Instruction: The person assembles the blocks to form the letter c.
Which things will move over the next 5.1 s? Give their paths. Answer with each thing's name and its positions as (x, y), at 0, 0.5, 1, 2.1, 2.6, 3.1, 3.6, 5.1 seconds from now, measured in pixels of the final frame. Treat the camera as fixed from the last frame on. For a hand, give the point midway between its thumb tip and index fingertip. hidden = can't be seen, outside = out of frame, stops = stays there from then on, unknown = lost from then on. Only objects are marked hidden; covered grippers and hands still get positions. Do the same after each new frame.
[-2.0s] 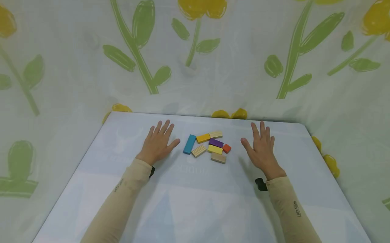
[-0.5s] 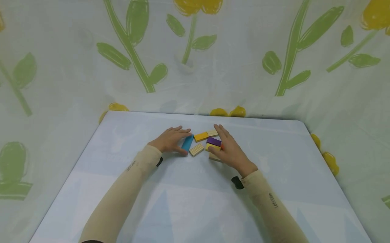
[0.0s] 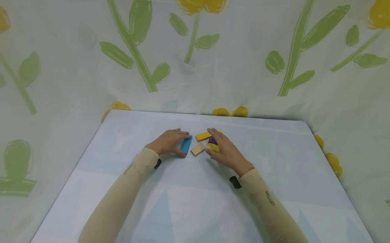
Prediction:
long blue block: (186, 145) (180, 148) (175, 152) (171, 156) stops
striped natural wood block: (198, 149) (198, 149) (197, 150) (193, 149) (186, 146) (181, 143) (180, 142) (179, 141)
left hand: (187, 147) (182, 150) (176, 154) (169, 159) stops
right hand: (205, 140) (198, 145) (194, 150) (189, 152) (183, 148) (179, 144) (177, 144) (176, 143)

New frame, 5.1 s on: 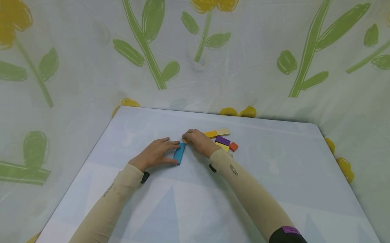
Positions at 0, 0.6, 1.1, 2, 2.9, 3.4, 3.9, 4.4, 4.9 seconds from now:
orange-yellow block: (211, 134) (211, 134) (211, 134) (208, 135) (207, 135) (205, 134) (205, 137) (204, 145) (198, 155)
left hand: (177, 155) (177, 150) (181, 144) stops
right hand: (183, 141) (188, 141) (198, 136) (206, 136) (206, 136) (203, 135) (203, 139) (201, 147) (193, 156)

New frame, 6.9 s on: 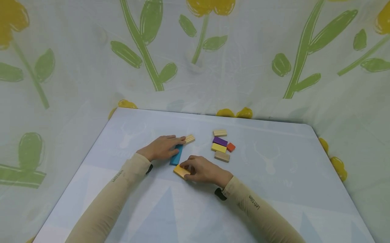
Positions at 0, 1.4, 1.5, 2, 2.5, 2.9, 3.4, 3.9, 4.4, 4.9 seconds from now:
right hand: (180, 173) (179, 176) (180, 176) (181, 176) (187, 168) (198, 152) (212, 134) (217, 132) stops

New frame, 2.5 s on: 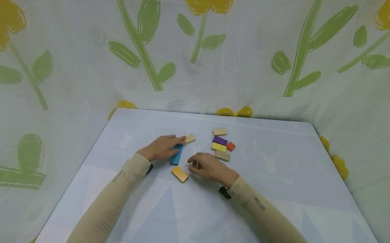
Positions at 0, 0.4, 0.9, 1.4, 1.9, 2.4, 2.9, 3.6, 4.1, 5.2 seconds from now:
pale natural wood block: (220, 132) (220, 132) (220, 132) (220, 132) (218, 132) (218, 132) (218, 130) (214, 129) (206, 130) (201, 138)
right hand: (187, 167) (197, 152) (211, 134) (216, 131) (215, 133) (217, 134) (216, 131) (211, 130) (203, 131) (199, 140)

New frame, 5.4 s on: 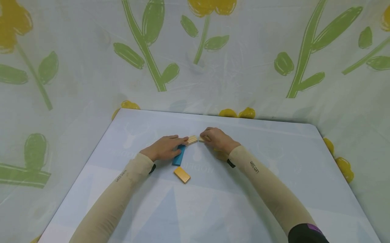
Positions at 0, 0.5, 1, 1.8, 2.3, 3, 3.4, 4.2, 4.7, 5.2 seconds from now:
right hand: (201, 140) (200, 141) (200, 141) (200, 139) (209, 133) (216, 140) (220, 149) (220, 158) (221, 160) (222, 161)

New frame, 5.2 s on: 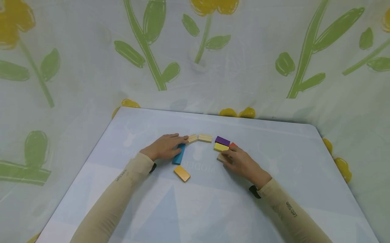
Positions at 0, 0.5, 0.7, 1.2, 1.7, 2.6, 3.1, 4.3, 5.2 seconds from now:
darker natural wood block: (222, 159) (222, 159) (222, 159) (221, 156) (217, 160) (204, 172) (199, 180) (195, 180) (195, 181)
right hand: (222, 161) (222, 161) (221, 161) (219, 158) (215, 163) (201, 174) (196, 182) (193, 184) (193, 182)

